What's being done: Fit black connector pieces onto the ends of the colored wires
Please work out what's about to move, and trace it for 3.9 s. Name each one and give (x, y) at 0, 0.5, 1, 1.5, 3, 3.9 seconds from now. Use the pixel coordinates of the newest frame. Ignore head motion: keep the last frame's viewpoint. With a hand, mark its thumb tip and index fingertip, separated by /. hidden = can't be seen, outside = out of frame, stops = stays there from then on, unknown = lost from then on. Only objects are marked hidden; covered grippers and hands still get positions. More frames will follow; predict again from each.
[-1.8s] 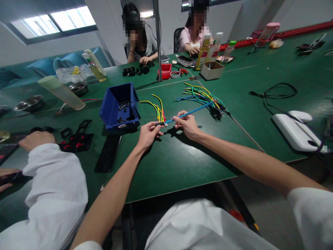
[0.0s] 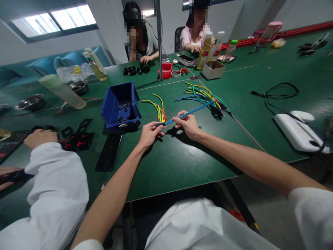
right hand: (173, 119)/(177, 117) (172, 120)/(178, 119) (172, 120)/(177, 120) (172, 121)/(176, 119) (172, 122)/(176, 121) (170, 125)/(175, 125)

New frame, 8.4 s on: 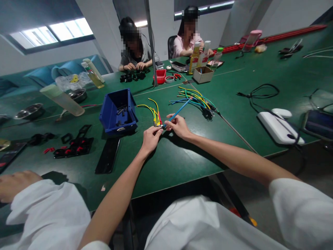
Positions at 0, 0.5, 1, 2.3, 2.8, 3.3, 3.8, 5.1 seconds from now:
blue wire: (179, 111) (177, 108) (181, 97) (192, 99) (190, 98) hidden hidden hidden
black connector sleeve: (163, 127) (166, 127) (178, 122) hidden hidden hidden hidden hidden
left hand: (163, 130)/(164, 129) (166, 132)/(167, 133) (152, 125)/(153, 123) (151, 121)/(151, 118) (152, 123)/(152, 119) stops
right hand: (165, 123)/(167, 118) (165, 121)/(166, 115) (174, 113)/(175, 109) (202, 103)/(207, 101) (200, 106)/(206, 104) (195, 106)/(203, 101) (187, 99)/(195, 95) (195, 102)/(202, 97)

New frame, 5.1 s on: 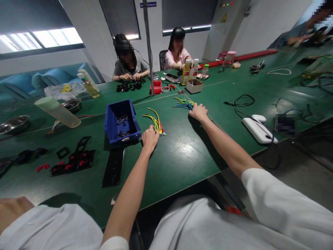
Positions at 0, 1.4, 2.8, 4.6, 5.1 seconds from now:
yellow-green wire: (153, 119) (165, 113) (170, 117) stops
left hand: (156, 131)/(155, 129) (163, 133)/(164, 132) (128, 119)/(127, 117) (135, 115)/(131, 116) unknown
right hand: (191, 110)/(196, 106) (163, 119)/(163, 122) (167, 118)/(166, 119) (166, 118)/(163, 114) (166, 118)/(164, 115)

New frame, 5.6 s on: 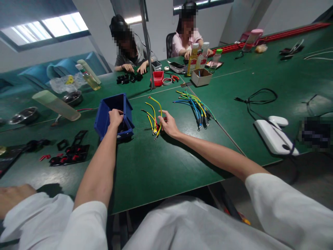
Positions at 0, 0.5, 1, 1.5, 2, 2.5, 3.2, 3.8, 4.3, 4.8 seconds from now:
yellow-green wire: (161, 116) (161, 115) (164, 114) (171, 119) (176, 119) (177, 118) (183, 120) (185, 114) stops
black connector sleeve: (121, 113) (115, 112) (103, 118) (121, 124) (141, 126) (145, 128) (147, 129) (149, 130) (152, 131) (153, 132)
left hand: (124, 113)/(123, 113) (117, 112)/(117, 111) (105, 116)/(106, 115) (123, 123)/(125, 122) (140, 127)/(141, 125) (145, 129)/(146, 126) (147, 131)/(150, 129) (150, 132)/(152, 131) (153, 132)/(155, 130) (154, 133)/(155, 132)
right hand: (159, 117)/(158, 112) (159, 117)/(158, 113) (162, 115)/(161, 113) (168, 120)/(169, 117) (168, 121)/(171, 123) (163, 127)/(172, 122) (165, 125)/(171, 122) (164, 127)/(172, 124) stops

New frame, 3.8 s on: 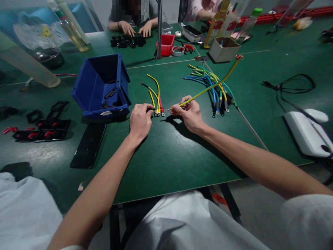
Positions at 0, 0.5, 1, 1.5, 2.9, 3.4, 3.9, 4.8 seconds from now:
black connector sleeve: (151, 109) (155, 110) (155, 111) (156, 112) (157, 114) (158, 113) stops
left hand: (151, 111)/(154, 110) (156, 112)/(158, 110) (158, 114)/(158, 112) (158, 114)/(159, 112) (161, 116)/(161, 113) (164, 117)/(162, 112) (163, 121)/(163, 112) (160, 122)/(163, 112)

